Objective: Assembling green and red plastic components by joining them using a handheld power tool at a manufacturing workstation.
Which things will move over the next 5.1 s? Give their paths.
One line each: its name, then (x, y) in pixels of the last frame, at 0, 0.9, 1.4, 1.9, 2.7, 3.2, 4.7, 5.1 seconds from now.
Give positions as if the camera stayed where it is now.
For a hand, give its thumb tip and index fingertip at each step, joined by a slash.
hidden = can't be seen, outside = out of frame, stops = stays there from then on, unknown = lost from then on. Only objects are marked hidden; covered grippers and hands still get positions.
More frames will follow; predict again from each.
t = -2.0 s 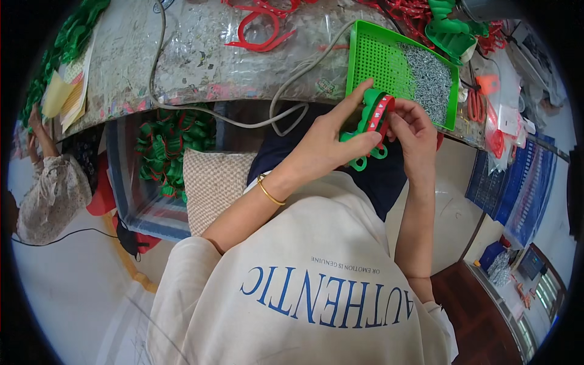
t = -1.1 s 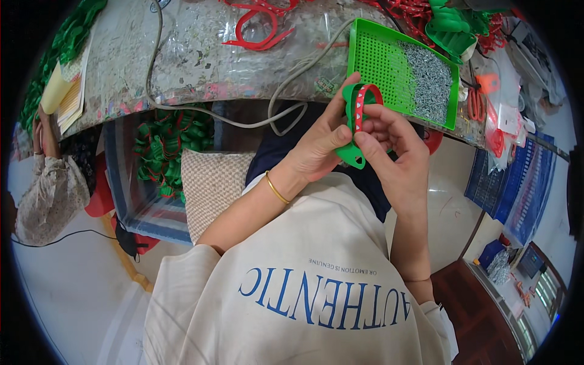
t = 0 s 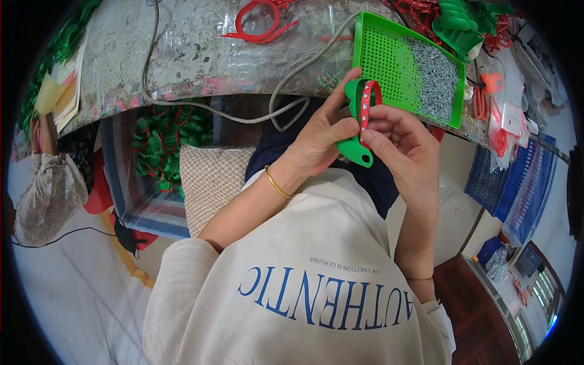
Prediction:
green plastic shell: (354, 125) (362, 126) (372, 134) (363, 130) (378, 113) (379, 109) stops
red U-shaped plastic strip: (370, 89) (369, 88) (379, 98) (372, 96) (386, 76) stops
gray electric screwdriver: hidden hidden hidden hidden hidden (474, 36) (510, 75) (501, 75)
left hand: (360, 122)/(358, 73) (339, 97)/(368, 81) (349, 115)/(382, 117) (346, 119)/(367, 92) (355, 88)/(397, 100) (356, 82)/(396, 97) (364, 86)/(400, 98) (363, 86)/(400, 99)
right hand: (367, 136)/(368, 110) (393, 113)/(385, 95) (395, 119)/(391, 100) (403, 115)/(403, 96) (537, 67)/(512, 32) (439, 12)/(444, 10) (475, 35)/(470, 23) (463, 37)/(459, 32)

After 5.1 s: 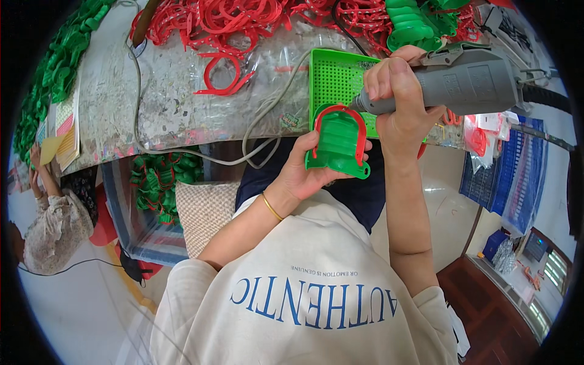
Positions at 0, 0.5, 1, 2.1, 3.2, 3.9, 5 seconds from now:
green plastic shell: (338, 141) (335, 146) (333, 142) (335, 140) (326, 144) (317, 133) (323, 140)
red U-shaped plastic strip: (340, 109) (339, 111) (337, 110) (338, 108) (329, 106) (320, 99) (317, 107)
gray electric screwdriver: (445, 86) (469, 80) (410, 48) (462, 132) (524, 194) (418, 72) (433, 137)
left hand: (314, 126)/(356, 127) (314, 127)/(355, 130) (311, 128)/(351, 129) (312, 127)/(350, 126) (302, 132)/(344, 127) (286, 120)/(334, 115) (303, 124)/(337, 118)
right hand: (392, 62)/(389, 57) (427, 50)/(424, 34) (374, 36)/(378, 35) (417, 109)/(411, 91) (503, 155)/(502, 131) (378, 59)/(386, 54) (370, 117)/(362, 90)

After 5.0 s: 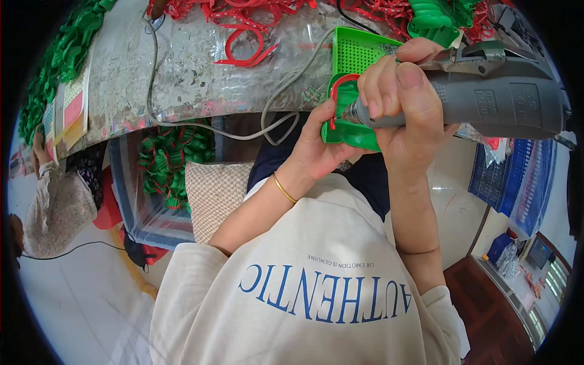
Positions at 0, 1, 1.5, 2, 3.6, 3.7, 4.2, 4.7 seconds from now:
green plastic shell: (347, 114) (245, 129) (159, 167) hidden hidden hidden hidden hidden
red U-shaped plastic strip: (342, 80) (253, 106) hidden hidden hidden hidden hidden hidden
gray electric screwdriver: (465, 100) (527, 134) (499, 39) hidden hidden hidden hidden hidden
green plastic shell: (429, 13) (429, 13) (429, 13) (424, 6) (263, 131) (263, 128) (277, 127) (301, 112)
red U-shaped plastic strip: (244, 45) (244, 45) (244, 45) (244, 45) (259, 29) (265, 18) (268, 96) (312, 89)
left hand: (329, 95)/(361, 93) (227, 120)/(247, 96) (160, 170)/(151, 174) (196, 141)/(187, 133) (227, 133)/(266, 113) (232, 128)/(268, 109) (238, 121)/(286, 101) (266, 106)/(315, 93)

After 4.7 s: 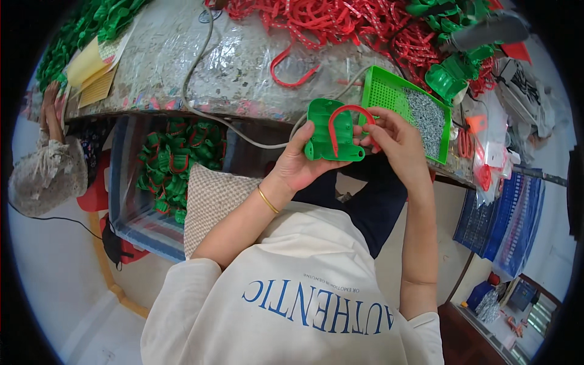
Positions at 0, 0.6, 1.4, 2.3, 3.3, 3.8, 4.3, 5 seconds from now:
gray electric screwdriver: (485, 35) (485, 35) (485, 35) (485, 35) (464, 40) (504, 33) (455, 52) (446, 50)
green plastic shell: (331, 131) (366, 140) (395, 151) (391, 155) (371, 145) (367, 134) stops
red U-shaped plastic strip: (350, 110) (378, 121) (427, 132) (413, 129) (395, 111) (385, 95) stops
left hand: (308, 117)/(345, 118) (364, 133)/(370, 108) (414, 162)/(402, 118) (409, 164)/(400, 122) (366, 122)/(396, 133) (355, 111)/(387, 122) stops
right hand: (373, 124)/(366, 114) (393, 130)/(394, 125) (424, 146)/(421, 143) (414, 150)/(415, 149) (464, 38)/(463, 17) (466, 34)/(459, 18) (417, 50)/(422, 48) (412, 50)/(416, 49)

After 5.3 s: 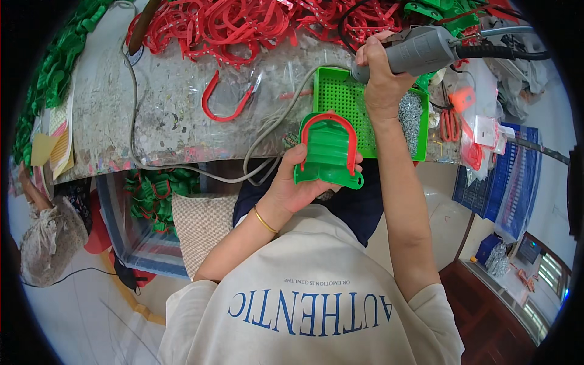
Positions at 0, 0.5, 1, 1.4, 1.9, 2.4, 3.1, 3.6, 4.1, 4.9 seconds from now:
gray electric screwdriver: (409, 54) (438, 66) (451, 99) (446, 106) (441, 109) (437, 116) (428, 136) (442, 67) (407, 51) (432, 66)
right hand: (368, 40)/(375, 36) (394, 38)/(405, 33) (393, 62)/(394, 52) (391, 69)/(389, 57) (400, 69)/(398, 56) (401, 72)/(400, 59) (387, 83)/(389, 83) (397, 42)/(405, 38) (367, 37)/(373, 35) (394, 39)/(401, 36)

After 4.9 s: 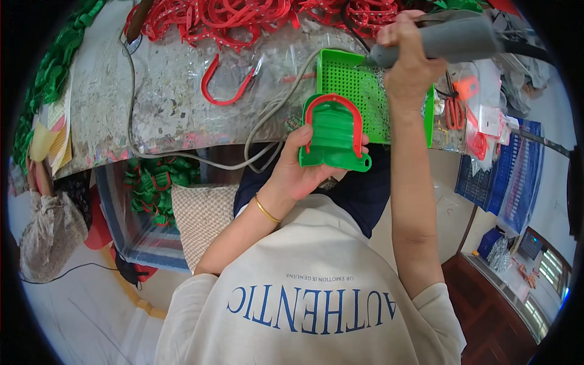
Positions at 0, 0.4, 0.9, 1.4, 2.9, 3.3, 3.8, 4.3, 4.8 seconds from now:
gray electric screwdriver: (438, 42) (479, 129) (466, 135) (459, 153) (416, 36) (456, 66) (429, 132) (418, 128) (430, 144)
green plastic shell: (333, 133) (334, 131) (333, 133) (335, 133) (322, 137) (327, 135) (323, 141) stops
red U-shaped plastic strip: (334, 98) (336, 96) (335, 97) (337, 97) (324, 102) (327, 98) (313, 102) (311, 103) (316, 102)
left hand: (306, 121)/(351, 119) (306, 117)/(351, 116) (306, 120)/(347, 117) (306, 122)/(341, 115) (282, 116)/(340, 116) (290, 111)/(346, 115) (291, 116)/(338, 109) (293, 114)/(339, 110) (279, 115)/(337, 110)
right hand: (397, 18)/(405, 15) (442, 102)/(434, 83) (423, 107)/(420, 94) (416, 119)/(415, 112) (375, 21)/(380, 21) (430, 31)/(428, 24) (363, 104)/(358, 75) (349, 100)/(347, 93) (378, 110)/(370, 89)

